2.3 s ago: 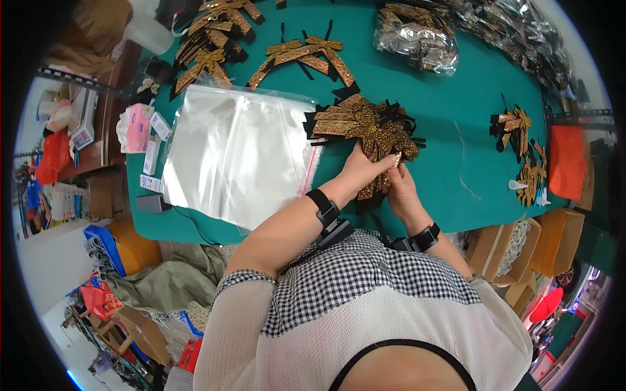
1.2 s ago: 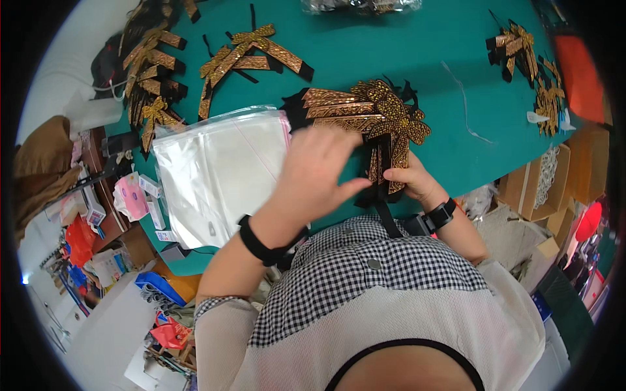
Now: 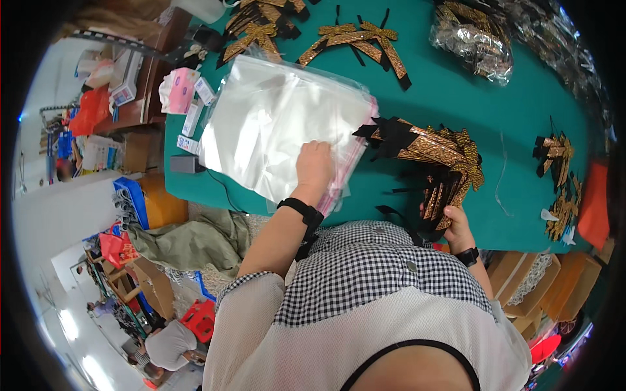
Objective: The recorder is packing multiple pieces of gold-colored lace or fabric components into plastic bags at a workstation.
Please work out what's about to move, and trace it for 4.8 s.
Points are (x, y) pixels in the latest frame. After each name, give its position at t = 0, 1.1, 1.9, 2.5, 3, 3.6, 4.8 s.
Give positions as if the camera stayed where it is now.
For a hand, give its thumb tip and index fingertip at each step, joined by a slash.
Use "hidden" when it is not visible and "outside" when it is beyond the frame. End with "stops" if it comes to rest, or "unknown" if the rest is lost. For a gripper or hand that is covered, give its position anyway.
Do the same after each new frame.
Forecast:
thick bundle of gold and black bow trims: (442, 161) (468, 140) (470, 140) (439, 165) (412, 171) (424, 156) (421, 161)
clear plastic bag: (286, 132) (303, 144) (297, 140) (296, 137) (295, 134) (310, 121) (327, 112)
left hand: (332, 152)/(327, 144) (242, 144)/(236, 135) (361, 152)/(355, 147) (338, 140)/(342, 133) (345, 136)/(341, 130) (357, 137)/(359, 133) (370, 112)/(365, 107)
right hand: (445, 209)/(433, 190) (475, 198)/(456, 166) (475, 199)/(457, 165) (440, 211)/(438, 187) (420, 224)/(432, 180) (423, 204)/(425, 175) (415, 213)/(437, 173)

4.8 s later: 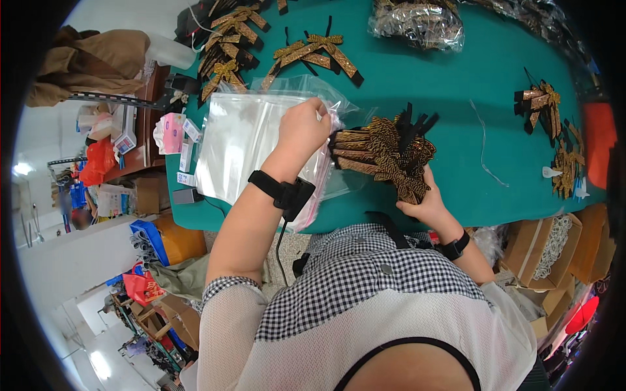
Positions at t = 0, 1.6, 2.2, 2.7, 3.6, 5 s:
thick bundle of gold and black bow trims: (393, 152) (405, 123) (388, 144) (356, 140) (358, 129) (352, 132)
clear plastic bag: (293, 127) (335, 110) (326, 104) (330, 129) (325, 111) (333, 131)
left hand: (327, 116)/(322, 114) (350, 123)/(343, 120) (366, 97)/(358, 97) (413, 142)/(412, 137) (323, 163)/(325, 156) (362, 195)/(353, 181)
right hand: (399, 205)/(415, 159) (402, 167)/(405, 149) (384, 189)/(389, 158) (373, 191)/(376, 159) (396, 182)/(363, 169) (366, 174)/(358, 165)

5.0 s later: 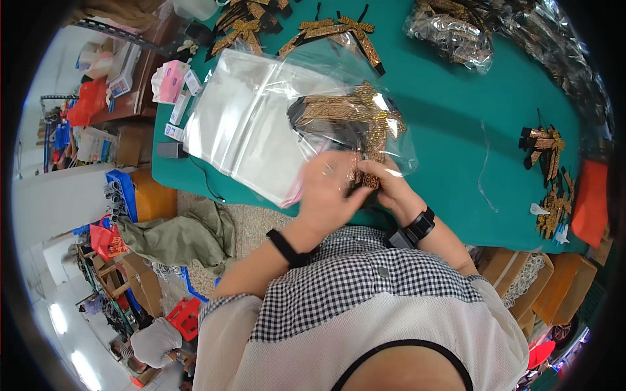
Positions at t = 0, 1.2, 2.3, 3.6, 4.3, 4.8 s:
thick bundle of gold and black bow trims: (362, 119) (347, 108) (337, 119) (419, 107) (406, 102) (402, 97)
clear plastic bag: (347, 112) (359, 111) (350, 117) (408, 141) (430, 119) (439, 100)
left hand: (360, 184)/(356, 167) (366, 162)/(371, 148) (407, 177)/(405, 165) (359, 178)/(352, 183) (398, 172)/(398, 156) (456, 173)/(459, 169)
right hand: (366, 164)/(359, 153) (337, 158)/(351, 134) (361, 167)/(370, 144) (423, 133)/(416, 130) (407, 133)/(413, 128) (409, 132)/(413, 125)

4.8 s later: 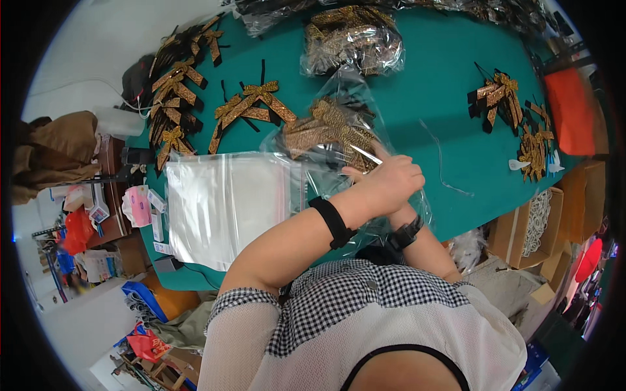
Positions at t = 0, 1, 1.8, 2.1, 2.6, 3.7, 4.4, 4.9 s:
thick bundle of gold and black bow trims: (337, 132) (361, 123) (361, 117) (361, 119) (357, 111) (364, 114) stops
clear plastic bag: (352, 152) (374, 156) (372, 164) (372, 163) (371, 153) (364, 139) stops
stack of gold and black bow trims: (173, 144) (173, 144) (173, 144) (173, 144) (173, 144) (173, 144) (163, 146) (230, 97)
left hand: (410, 192)/(412, 186) (359, 156)/(362, 154) (340, 178)/(343, 178) (337, 179)/(340, 178) (339, 178)/(342, 178) (234, 171)/(225, 158) (228, 191)/(222, 175) (224, 190)/(219, 177)
right hand: (354, 169)/(357, 156) (379, 166)/(398, 140) (391, 145)/(412, 116) (383, 164)/(408, 129) (392, 147)/(414, 117) (210, 135)/(218, 133) (175, 153)/(189, 147) (245, 106)/(260, 105)

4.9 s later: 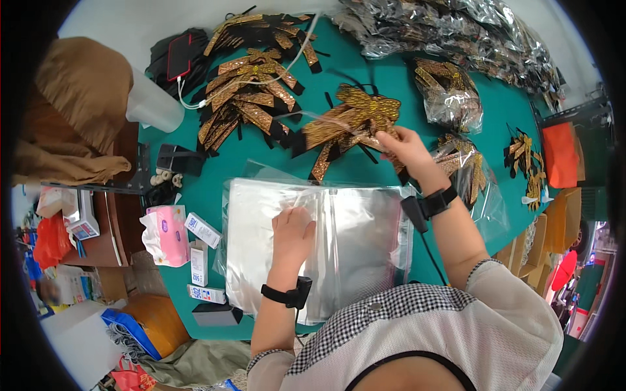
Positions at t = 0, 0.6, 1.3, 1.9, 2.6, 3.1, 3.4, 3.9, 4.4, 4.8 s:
stack of gold and black bow trims: (357, 119) (376, 114) (360, 117) (341, 122) (353, 169) (334, 198) (291, 205) (274, 200) (262, 202) (268, 200)
small bunch of gold and black bow trims: (361, 132) (361, 132) (350, 139) (338, 136) (354, 174) (340, 193) (298, 197) (283, 195) (272, 196) (278, 194)
stack of gold and black bow trims: (252, 71) (252, 71) (252, 71) (252, 71) (252, 71) (252, 71) (252, 71) (252, 71) (249, 71) (267, 60)
left hand: (311, 225)/(303, 209) (326, 204)/(316, 191) (241, 311)/(248, 314) (265, 338)/(256, 330) (391, 177)/(386, 163) (362, 207)/(356, 188) (332, 208)/(317, 185) (325, 213)/(309, 195) (312, 211)/(299, 196) (323, 214)/(308, 196)
right hand: (374, 136)/(375, 136) (396, 144)/(402, 136) (379, 150)/(381, 128) (366, 151)/(376, 135) (381, 191)/(392, 152) (365, 226)/(367, 185) (341, 245)/(331, 204) (296, 75)/(302, 72) (268, 85)/(278, 79) (281, 80)/(295, 70)

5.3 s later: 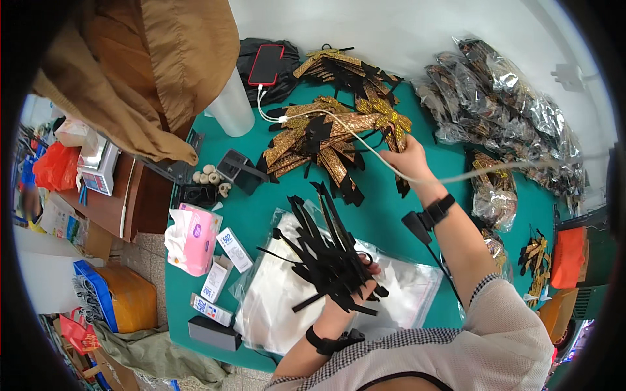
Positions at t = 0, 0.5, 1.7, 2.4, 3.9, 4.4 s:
stack of gold and black bow trims: (328, 259) (355, 288) (375, 322) (371, 321) (379, 317) (362, 307)
small bunch of gold and black bow trims: (337, 254) (366, 284) (386, 320) (383, 320) (390, 315) (376, 304)
stack of gold and black bow trims: (377, 122) (428, 232) (408, 323) (409, 324) (412, 322) (399, 309)
left hand: (375, 282)/(364, 259) (394, 311)/(385, 282) (391, 332)/(396, 315) (387, 333)/(388, 315) (392, 326)/(396, 310) (379, 337)/(382, 305)
right hand: (381, 152)/(392, 146) (426, 262)/(432, 250) (411, 331)/(406, 303) (408, 319)/(399, 310) (396, 341)/(397, 305) (380, 343)/(395, 288)

